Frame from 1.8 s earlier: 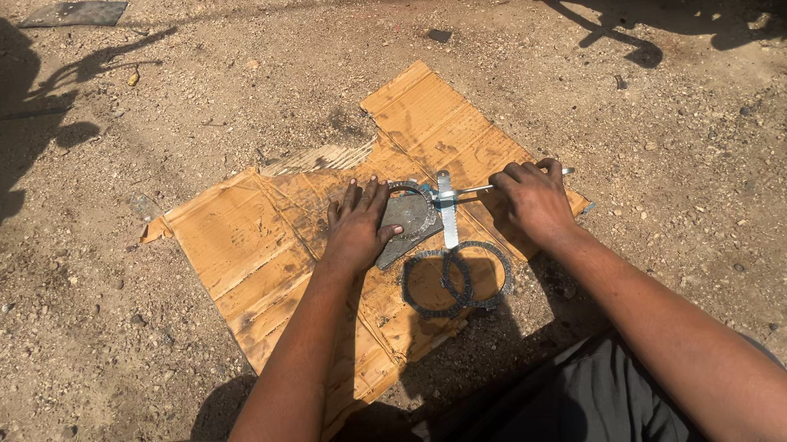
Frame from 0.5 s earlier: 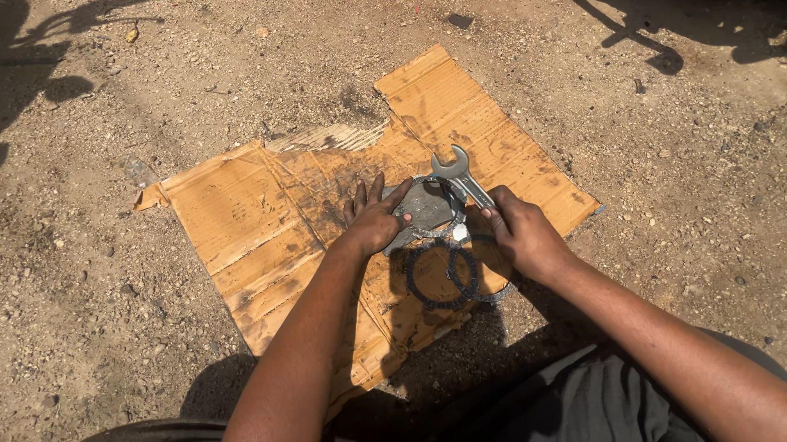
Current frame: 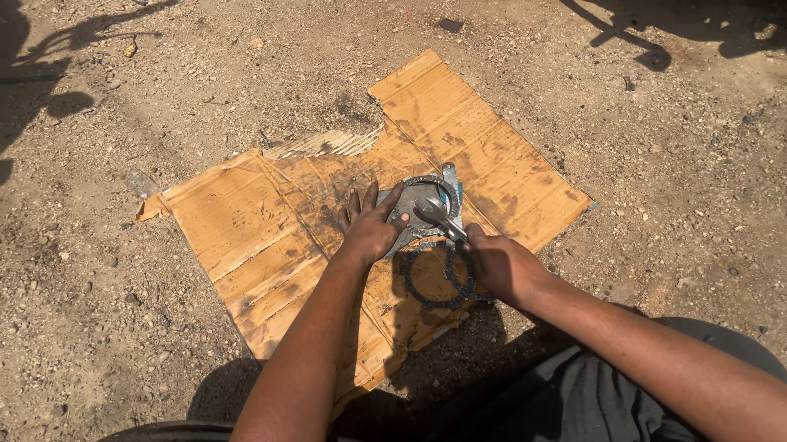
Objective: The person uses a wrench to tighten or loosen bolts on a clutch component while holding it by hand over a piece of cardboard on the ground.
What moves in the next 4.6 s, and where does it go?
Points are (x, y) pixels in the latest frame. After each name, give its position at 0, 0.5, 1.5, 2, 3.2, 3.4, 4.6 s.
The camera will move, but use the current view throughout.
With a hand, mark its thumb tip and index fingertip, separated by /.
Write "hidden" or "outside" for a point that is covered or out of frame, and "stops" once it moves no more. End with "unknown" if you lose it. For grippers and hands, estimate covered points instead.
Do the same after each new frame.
silver open-end wrench: (465, 239) (498, 203) (470, 251) (467, 234) (483, 224) (466, 253) (504, 194)
left hand: (409, 214)/(401, 184) (404, 216)/(399, 185) (399, 208)/(397, 184) (395, 205)/(396, 183) (395, 202)/(395, 182) (398, 201)/(396, 179) (401, 207)/(391, 179)
right hand: (469, 234)/(462, 252) (494, 197)/(490, 198) (483, 264)/(495, 270) (483, 248)/(495, 261) (496, 249)/(501, 252) (489, 268)/(494, 268) (519, 217)/(527, 224)

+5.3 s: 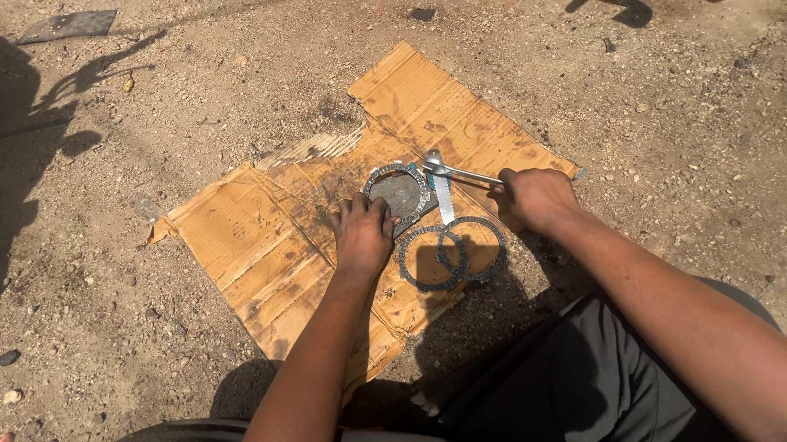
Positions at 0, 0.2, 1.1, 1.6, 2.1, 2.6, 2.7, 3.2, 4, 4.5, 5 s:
silver open-end wrench: (487, 180) (480, 178) (472, 167) (449, 188) (435, 175) (434, 172) (435, 198) (428, 169) (440, 205) (434, 160) (441, 203)
silver clutch plate ring: (397, 193) (372, 204) (374, 207) (378, 200) (379, 198) (380, 196) (380, 196) (381, 197) stops
left hand: (394, 221)/(384, 209) (404, 223)/(388, 212) (407, 227)/(335, 196) (407, 215)/(364, 160) (412, 218)/(365, 175) stops
right hand: (499, 194)/(510, 189) (494, 192)/(506, 193) (480, 179)/(492, 188) (456, 199)/(470, 204) (446, 191)/(454, 199) (440, 190)/(445, 193) (448, 212)/(459, 213) (434, 187)/(443, 203) (442, 211)/(457, 228) (445, 184)/(455, 198) (441, 211)/(457, 218)

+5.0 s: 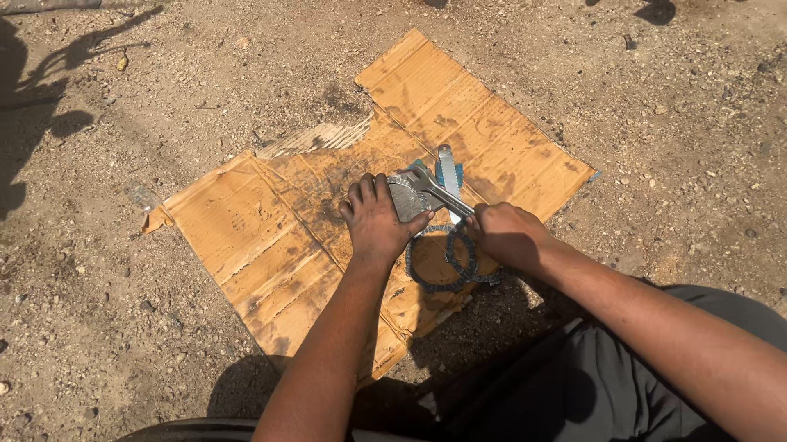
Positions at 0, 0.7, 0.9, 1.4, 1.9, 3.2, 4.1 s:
silver open-end wrench: (462, 209) (461, 213) (464, 175) (466, 209) (459, 191) (461, 209) (461, 183)
right hand: (463, 218)/(479, 225) (476, 233)/(481, 224) (476, 201)/(486, 206) (486, 226)/(495, 218) (476, 220)/(489, 211) (478, 225)/(485, 214) (469, 210)/(483, 207)

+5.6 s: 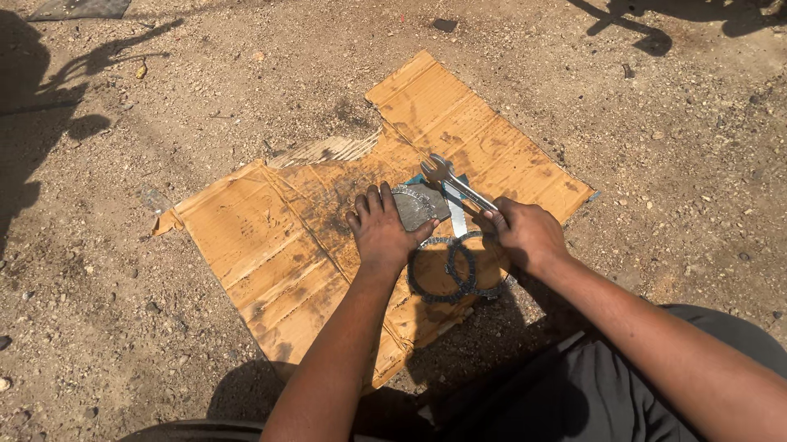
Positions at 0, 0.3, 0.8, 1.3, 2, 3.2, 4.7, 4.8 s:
silver open-end wrench: (481, 201) (467, 219) (461, 190) (468, 205) (514, 182) (461, 204) (461, 208) (460, 181)
silver clutch plate ring: (402, 217) (401, 214) (396, 215) (397, 213) (391, 234) (399, 218) stops
flat grey slab: (417, 206) (417, 206) (417, 206) (417, 206) (416, 223) (415, 211) stops
right hand: (488, 216)/(497, 221) (472, 229)/(489, 237) (474, 210)/(486, 227) (471, 216)/(488, 216) (520, 198)/(528, 207) (470, 208)/(481, 213) (466, 215)/(482, 222) (469, 210)/(482, 218)

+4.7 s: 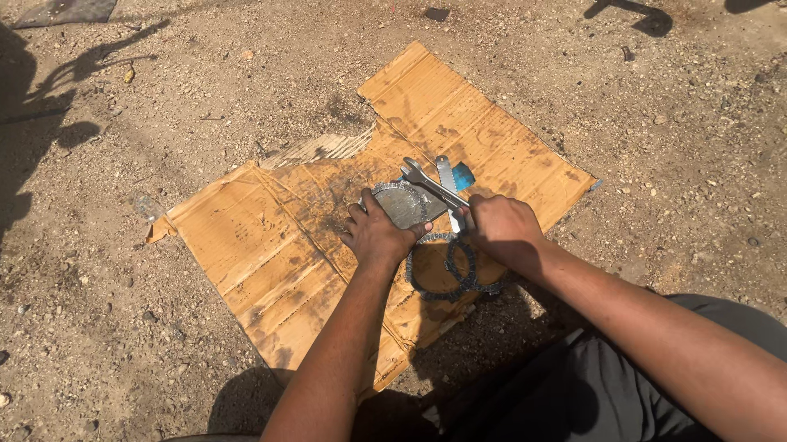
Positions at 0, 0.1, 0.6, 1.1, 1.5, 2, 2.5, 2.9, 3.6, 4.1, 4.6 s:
silver open-end wrench: (457, 201) (456, 174) (451, 190) (448, 189) (453, 158) (458, 173) (454, 197) (469, 178) (497, 173) (510, 146) (515, 164)
left hand: (435, 229)/(365, 188) (434, 229)/(365, 188) (434, 226)/(364, 184) (434, 229)/(362, 186) (432, 225)/(360, 183) (434, 227)/(364, 184) (437, 228)/(366, 185) (440, 228)/(368, 186) (437, 227)/(372, 182) (427, 236)/(375, 167) (424, 239)/(371, 181)
right hand: (462, 209)/(479, 215) (466, 204)/(479, 212) (463, 197)/(475, 214) (457, 194)/(476, 215) (461, 184)/(482, 204) (464, 185)/(477, 195) (464, 203)/(481, 214) (481, 188)/(497, 199) (502, 181)/(520, 194) (516, 159)/(530, 167) (511, 172)/(522, 179)

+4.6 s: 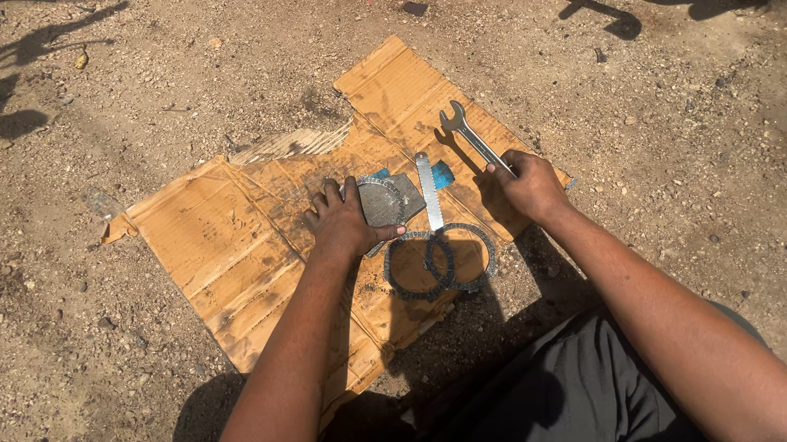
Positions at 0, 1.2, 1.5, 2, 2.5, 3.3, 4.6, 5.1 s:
silver clutch plate ring: (373, 206) (374, 203) (389, 194) (391, 196) (386, 198) (381, 201) (385, 202) (390, 201)
short hacksaw blade: (429, 193) (427, 172) (421, 148) (463, 183) (464, 182) (447, 177) (461, 179) (462, 193)
left hand: (405, 236)/(350, 178) (403, 234)/(353, 172) (393, 241)/(391, 161) (420, 223)/(399, 165) (416, 220)/(382, 166) (415, 221)/(380, 167) (421, 221)/(385, 168) (422, 221)/(387, 166)
right hand: (490, 168)/(501, 174) (438, 179)/(433, 169) (430, 151)/(429, 146) (423, 205)/(438, 190) (425, 177)/(444, 176) (416, 210)/(418, 186) (421, 190)/(433, 187) (418, 202)/(439, 195)

